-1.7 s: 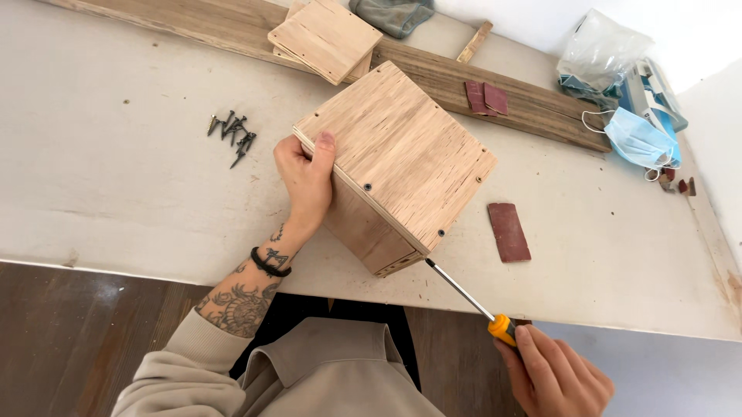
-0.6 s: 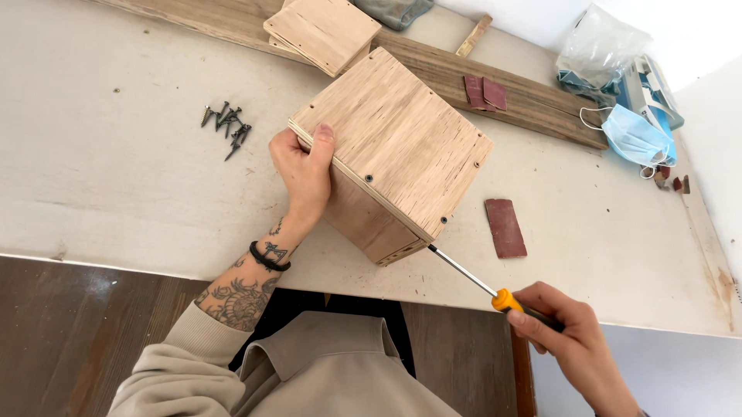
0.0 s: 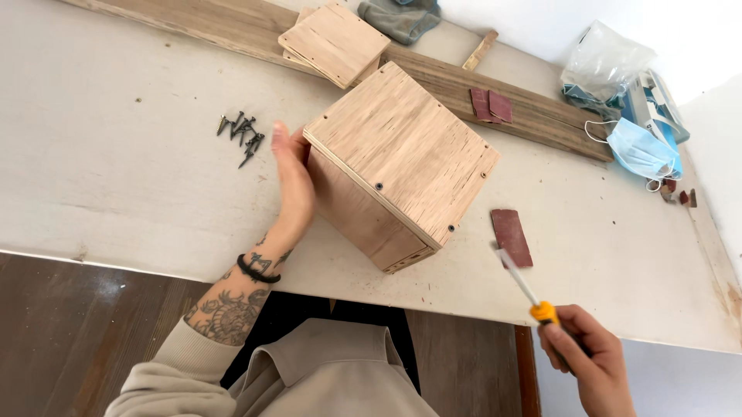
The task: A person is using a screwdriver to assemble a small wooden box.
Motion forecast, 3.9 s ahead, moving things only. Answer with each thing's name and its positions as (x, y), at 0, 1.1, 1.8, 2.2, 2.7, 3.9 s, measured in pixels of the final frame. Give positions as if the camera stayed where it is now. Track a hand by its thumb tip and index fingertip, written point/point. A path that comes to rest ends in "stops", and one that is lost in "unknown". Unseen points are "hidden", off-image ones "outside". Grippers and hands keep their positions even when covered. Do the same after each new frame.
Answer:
yellow and black screwdriver: (543, 313) (563, 323) (571, 310) (578, 295) (546, 326) (693, 223)
partly assembled wooden box: (398, 170) (430, 164) (428, 200) (440, 214) stops
square plywood panel with holes: (334, 42) (334, 42) (334, 42) (334, 42) (334, 42) (437, 124)
left hand: (286, 125)/(332, 137) (404, 222)/(387, 192) (475, 259)/(460, 240) (461, 174)/(440, 155) (343, 70)/(348, 86) (355, 143)/(357, 132)
right hand: (547, 330)/(537, 327) (529, 320)/(535, 343) (535, 299)/(522, 290) (550, 280)/(557, 245) (522, 310)/(523, 281) (565, 196)/(674, 126)

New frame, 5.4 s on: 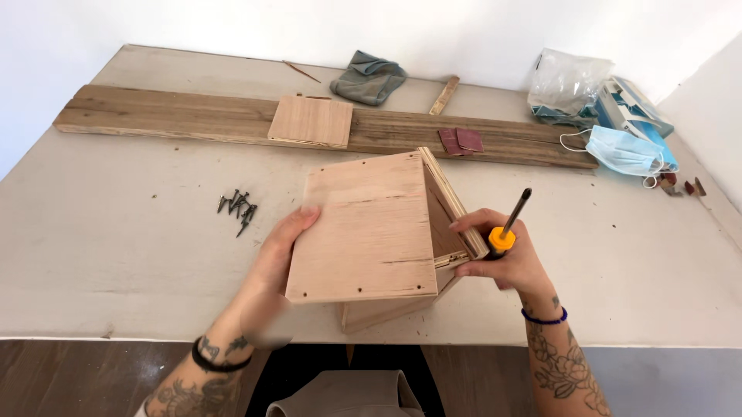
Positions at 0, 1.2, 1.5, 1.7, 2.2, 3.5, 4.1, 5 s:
yellow and black screwdriver: (501, 240) (409, 349) (429, 353) (430, 357) (420, 352) (411, 364) (444, 369) (500, 313)
partly assembled wooden box: (438, 246) (372, 275) (372, 282) (371, 285) (370, 288) (427, 267) (381, 297) (378, 298)
square plywood panel with holes: (365, 228) (384, 221) (388, 223) (385, 225) (380, 227) (380, 217) (389, 226) (364, 226)
left hand: (315, 204)/(324, 207) (367, 166)/(373, 180) (376, 185)/(380, 184) (370, 192)/(378, 186) (350, 190)/(370, 188) (419, 293)/(409, 292) (349, 240)/(351, 223) (326, 260)/(312, 244)
right hand: (456, 281)/(458, 228) (376, 305)/(398, 292) (386, 302)/(399, 292) (387, 305)/(401, 297) (384, 301)/(398, 296) (394, 309)/(405, 303) (405, 318)/(418, 299) (450, 305)/(451, 303)

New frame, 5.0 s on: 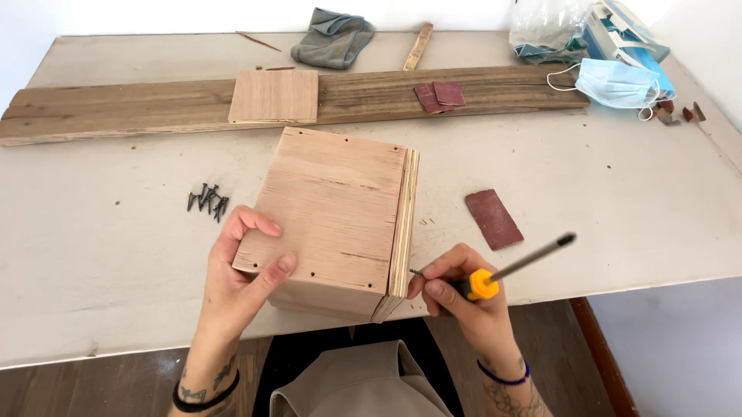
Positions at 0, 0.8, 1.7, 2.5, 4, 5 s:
yellow and black screwdriver: (482, 284) (469, 280) (479, 291) (479, 297) (469, 300) (472, 306)
partly assembled wooden box: (354, 284) (352, 284) (344, 287) (336, 286) (353, 280) (360, 282)
left hand: (289, 253)/(272, 238) (293, 253)/(264, 245) (295, 254)/(272, 244) (294, 252)/(273, 244) (291, 253)/(273, 241) (319, 269)/(307, 236)
right hand: (429, 282)/(430, 280) (442, 256)/(431, 284) (438, 271)/(428, 275) (434, 269)/(433, 269) (421, 271)/(422, 272) (421, 278)/(423, 280)

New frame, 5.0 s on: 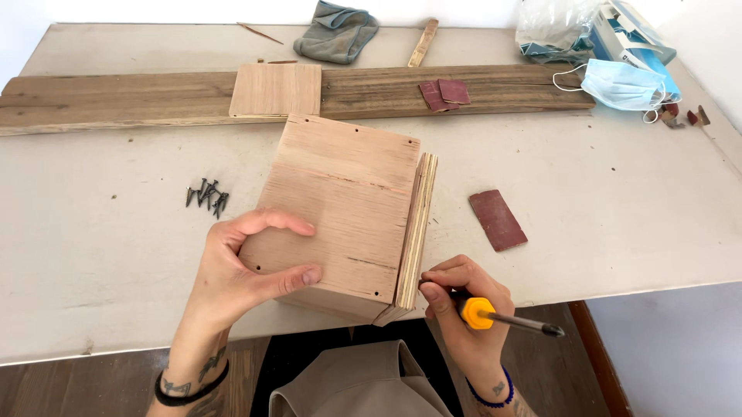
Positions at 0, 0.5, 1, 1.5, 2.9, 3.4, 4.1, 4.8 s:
yellow and black screwdriver: (478, 313) (478, 312) (478, 311) (485, 311) (473, 251) (497, 297) (482, 302) (472, 289)
partly assembled wooden box: (365, 287) (365, 284) (360, 285) (352, 286) (336, 284) (336, 284) (336, 285) (345, 282)
square plywood panel with holes: (340, 207) (341, 207) (339, 210) (337, 210) (352, 184) (338, 193) (333, 203) (331, 205)
left hand: (322, 272)/(310, 238) (322, 263)/(305, 237) (323, 264)/(306, 237) (324, 262)/(309, 232) (246, 135)/(296, 123) (302, 188)/(292, 126) (294, 202)/(290, 135) (301, 207)/(289, 138)
right hand: (426, 282)/(428, 284) (427, 279)/(429, 281) (426, 277)/(430, 281) (429, 275)/(433, 278) (397, 213)/(399, 192) (434, 280)/(434, 263) (425, 278)/(425, 268) (425, 269)/(420, 276)

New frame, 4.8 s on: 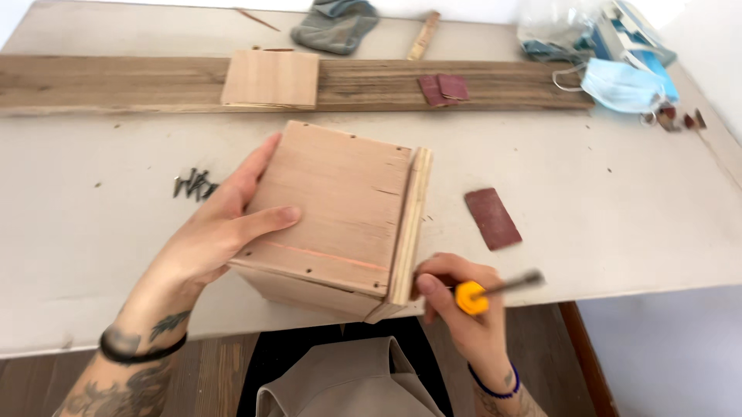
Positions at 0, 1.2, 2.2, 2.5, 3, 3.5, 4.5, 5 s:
yellow and black screwdriver: (471, 298) (465, 282) (469, 274) (543, 335) (528, 325) (519, 331) (523, 316) (534, 309)
partly assembled wooden box: (342, 290) (343, 293) (335, 292) (337, 290) (338, 289) (324, 287) (326, 279) (317, 280)
square plywood panel with holes: (328, 206) (328, 219) (324, 210) (327, 208) (325, 208) (325, 207) (327, 194) (326, 189)
black screw: hidden hidden (419, 275) (419, 275) (414, 279) (408, 283) (426, 251) (423, 252)
left hand: (297, 208)/(285, 135) (295, 216)/(292, 146) (294, 233)/(275, 136) (299, 233)/(280, 135) (296, 232)/(282, 135) (299, 228)/(296, 137) (303, 214)/(273, 127) (312, 203)/(298, 156)
right hand: (424, 276)/(418, 283) (421, 286)/(419, 308) (464, 312)/(461, 281) (542, 343)/(554, 321) (546, 329)/(547, 318) (533, 347)/(544, 330) (538, 359)/(535, 328) (567, 341)/(561, 300)

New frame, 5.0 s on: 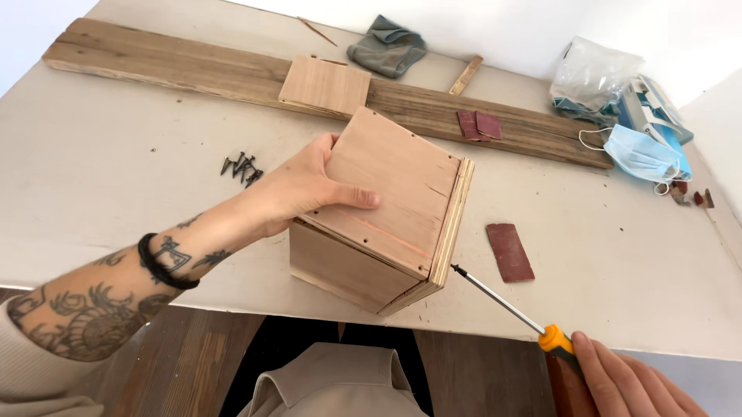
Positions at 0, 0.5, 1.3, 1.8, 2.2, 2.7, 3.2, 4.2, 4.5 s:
left hand: (378, 201)/(361, 159) (386, 213)/(347, 168) (383, 212)/(348, 168) (382, 212)/(351, 171) (383, 208)/(354, 167) (382, 205)/(354, 169) (380, 208)/(357, 171) (378, 215)/(359, 168) (376, 212)/(363, 167)
right hand: (581, 374)/(580, 334) (561, 355)/(571, 331) (552, 343)/(557, 327) (547, 351)/(566, 333) (570, 356)/(590, 345) (548, 342)/(570, 332) (540, 377)/(547, 357) (561, 379)/(547, 348) (568, 359)/(585, 341)

